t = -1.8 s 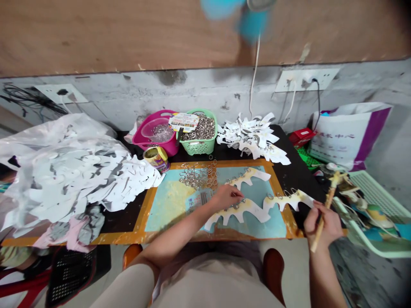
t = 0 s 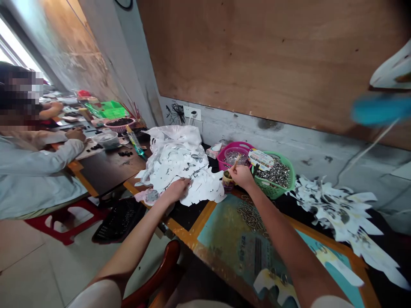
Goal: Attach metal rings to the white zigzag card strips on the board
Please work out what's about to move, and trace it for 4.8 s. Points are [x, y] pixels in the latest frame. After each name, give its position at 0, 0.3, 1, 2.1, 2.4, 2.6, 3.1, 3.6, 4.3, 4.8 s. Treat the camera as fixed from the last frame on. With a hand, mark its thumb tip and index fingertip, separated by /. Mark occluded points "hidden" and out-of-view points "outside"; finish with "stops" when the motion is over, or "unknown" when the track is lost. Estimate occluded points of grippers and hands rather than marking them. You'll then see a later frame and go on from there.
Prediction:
long wooden glue brush: [235, 165] [258, 163] [286, 209] [279, 232] [261, 229] [255, 232] [244, 264] [243, 276] [243, 292] [245, 305]
left hand: [185, 188]/[190, 186] [186, 181]/[182, 183] [221, 203]/[224, 200] [227, 261]/[227, 236] [227, 258]/[227, 236] [226, 257]/[227, 236] [226, 251]/[225, 235] [225, 248]/[224, 234] [223, 250]/[224, 245] [222, 250]/[224, 247]
right hand: [229, 168]/[234, 176] [252, 161]/[248, 170] [289, 204]/[283, 208] [266, 222]/[262, 220] [248, 221]/[246, 221] [245, 225]/[242, 225] [238, 249]/[231, 243] [239, 268]/[230, 257] [243, 295]/[230, 281] outside

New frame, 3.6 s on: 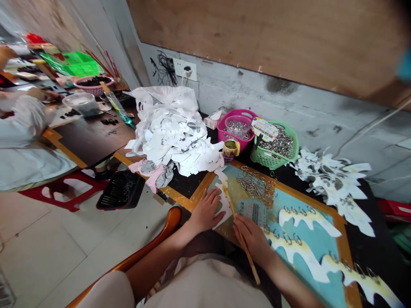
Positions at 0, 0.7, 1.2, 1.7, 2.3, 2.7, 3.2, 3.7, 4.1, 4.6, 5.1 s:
long wooden glue brush: [241, 234] [240, 245] [242, 255] [313, 232] [268, 190] [265, 192] [264, 195] [264, 196] [276, 197] [278, 198] [271, 192]
left hand: [224, 213]/[223, 201] [222, 214]/[223, 210] [221, 214]/[223, 212] [221, 215]/[222, 212] [219, 216]/[222, 205] stops
right hand: [238, 228]/[229, 220] [240, 247]/[229, 238] [247, 270]/[231, 260] [293, 222]/[284, 216] [262, 186]/[260, 189] [260, 188]/[258, 192] [258, 191]/[256, 196] [261, 192]/[260, 197] [267, 194]/[264, 199] [268, 195]/[264, 199] [263, 190]/[259, 192]

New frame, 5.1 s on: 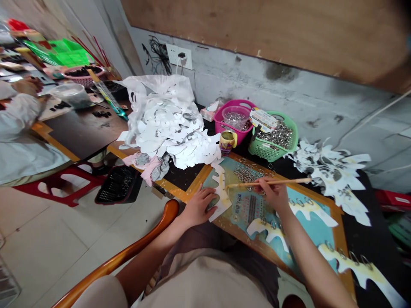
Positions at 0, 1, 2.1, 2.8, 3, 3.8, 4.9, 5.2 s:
long wooden glue brush: [268, 183] [255, 125] [262, 172] [262, 177] [260, 177] [260, 173] [259, 189] [247, 200]
left hand: [216, 207]/[220, 198] [215, 207]/[218, 199] [215, 207]/[219, 199] [215, 207]/[219, 199] [215, 207]/[220, 199] [215, 207]/[220, 199] [214, 188]/[218, 181] [217, 176]/[220, 170]
right hand: [260, 181]/[256, 183] [245, 123]/[246, 130] [256, 170]/[254, 175] [257, 173]/[256, 180] [255, 173]/[255, 180] [256, 169]/[253, 175] [247, 184]/[242, 180] [242, 196]/[235, 191]

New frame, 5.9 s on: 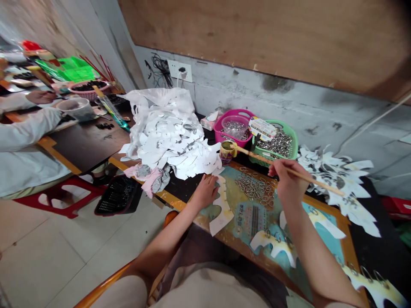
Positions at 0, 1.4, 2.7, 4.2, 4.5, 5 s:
long wooden glue brush: [287, 169] [262, 174] [262, 179] [260, 190] [256, 191] [265, 197]
right hand: [276, 163]/[275, 164] [258, 170]/[255, 177] [254, 177]/[253, 176] [254, 189]/[251, 189] [252, 189]/[249, 189] [259, 195]/[256, 197]

